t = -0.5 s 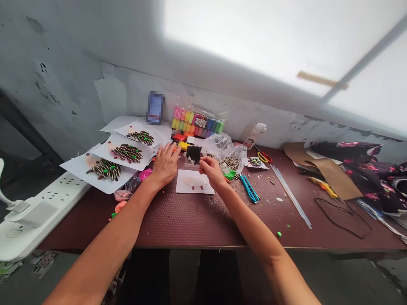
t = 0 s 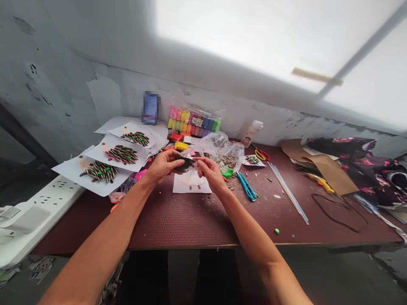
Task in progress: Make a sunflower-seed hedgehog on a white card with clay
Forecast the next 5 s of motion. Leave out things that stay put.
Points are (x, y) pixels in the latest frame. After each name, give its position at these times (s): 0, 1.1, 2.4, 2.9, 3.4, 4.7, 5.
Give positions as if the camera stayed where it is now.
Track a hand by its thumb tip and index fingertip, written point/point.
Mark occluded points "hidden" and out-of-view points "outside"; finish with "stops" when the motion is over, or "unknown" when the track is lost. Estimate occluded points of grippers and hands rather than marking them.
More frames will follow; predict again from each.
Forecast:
small plastic bag of dark clay: (184, 164) (183, 169) (182, 172) (180, 172) (172, 164) (170, 169) (168, 173)
tiny piece of dark brown clay: hidden hidden hidden hidden (197, 165) (198, 176) (201, 177)
left hand: (188, 161)/(182, 158) (191, 163)/(187, 164) (192, 169)/(188, 168) (192, 169)/(186, 168) (186, 160)/(179, 158) (183, 155)/(180, 158) (181, 153)/(180, 161)
right hand: (196, 161)/(193, 161) (189, 168)/(195, 168) (189, 170)/(189, 169) (190, 171)/(188, 173) (201, 167)/(197, 167) (199, 171)/(200, 174) (204, 166)/(205, 177)

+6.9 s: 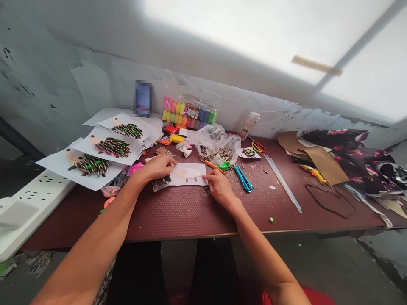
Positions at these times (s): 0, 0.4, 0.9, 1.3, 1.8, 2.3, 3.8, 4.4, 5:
left hand: (169, 169)/(176, 168) (167, 168)/(176, 166) (170, 176)/(176, 169) stops

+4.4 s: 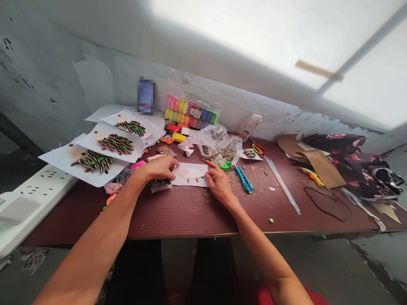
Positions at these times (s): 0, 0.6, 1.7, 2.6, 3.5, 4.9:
right hand: (206, 174)/(205, 178) (204, 175)/(203, 178) (203, 176)/(203, 178) (209, 181)/(200, 177) stops

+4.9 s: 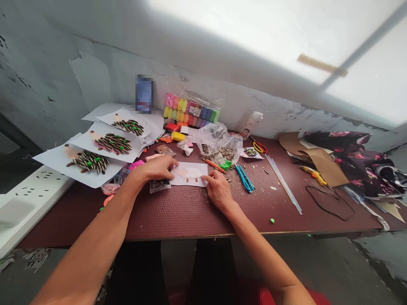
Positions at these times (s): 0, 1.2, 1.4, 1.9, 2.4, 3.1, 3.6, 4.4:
small plastic bag of dark clay: (160, 184) (160, 184) (160, 184) (159, 184) (162, 176) (165, 164) (171, 159) (182, 149)
left hand: (171, 176)/(175, 172) (171, 176)/(174, 173) (171, 176)/(174, 173) (171, 175)/(177, 168) (180, 162)/(181, 159) (177, 142)/(173, 150) (181, 150)/(180, 150) (174, 148)/(176, 149)
right hand: (209, 182)/(200, 178) (212, 181)/(204, 179) (210, 183)/(203, 181) (205, 181)/(203, 183) (205, 179)/(206, 184) (173, 177)/(176, 185) (180, 157)/(182, 164) (190, 146)/(191, 152)

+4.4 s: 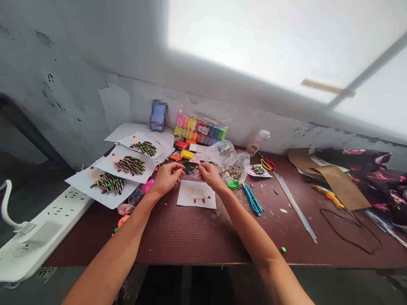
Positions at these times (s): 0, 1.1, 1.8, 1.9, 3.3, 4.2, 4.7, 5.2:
small plastic bag of dark clay: (189, 169) (183, 170) (183, 171) (184, 171) (183, 172) (188, 168) (191, 177) (184, 167)
left hand: (183, 169)/(184, 169) (180, 176)/(183, 176) (179, 175)/(183, 175) (181, 173)/(185, 173) (179, 174)/(180, 169) (191, 166)/(188, 165) (197, 170)/(194, 172) (185, 165)/(182, 161)
right hand: (198, 166)/(199, 171) (203, 168)/(201, 172) (213, 176)/(208, 175) (213, 177)/(209, 177) (221, 170)/(218, 172) (215, 169)/(213, 172) (202, 175)/(202, 182) (207, 174)/(205, 178)

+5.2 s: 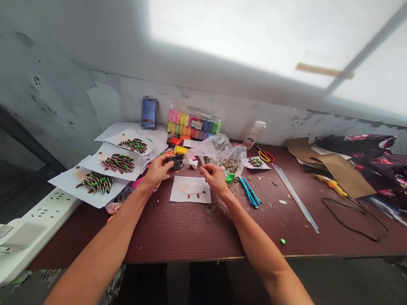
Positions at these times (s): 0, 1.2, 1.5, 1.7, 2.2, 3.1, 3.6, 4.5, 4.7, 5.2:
small plastic bag of dark clay: (176, 163) (183, 172) (183, 173) (183, 174) (183, 176) (182, 178) stops
left hand: (177, 160)/(174, 157) (187, 169)/(184, 168) (188, 171)/(185, 169) (189, 172)/(184, 172) (189, 173)/(187, 171) (190, 175)/(189, 171) (191, 172)/(187, 176) (192, 174)/(189, 180) (193, 173)/(189, 179) (191, 176)/(188, 177)
right hand: (200, 168)/(199, 173) (193, 169)/(195, 176) (190, 177)/(192, 176) (190, 175)/(192, 178) (191, 174)/(193, 173) (189, 176)/(187, 172) (188, 176)/(186, 172) (189, 177)/(188, 176) stops

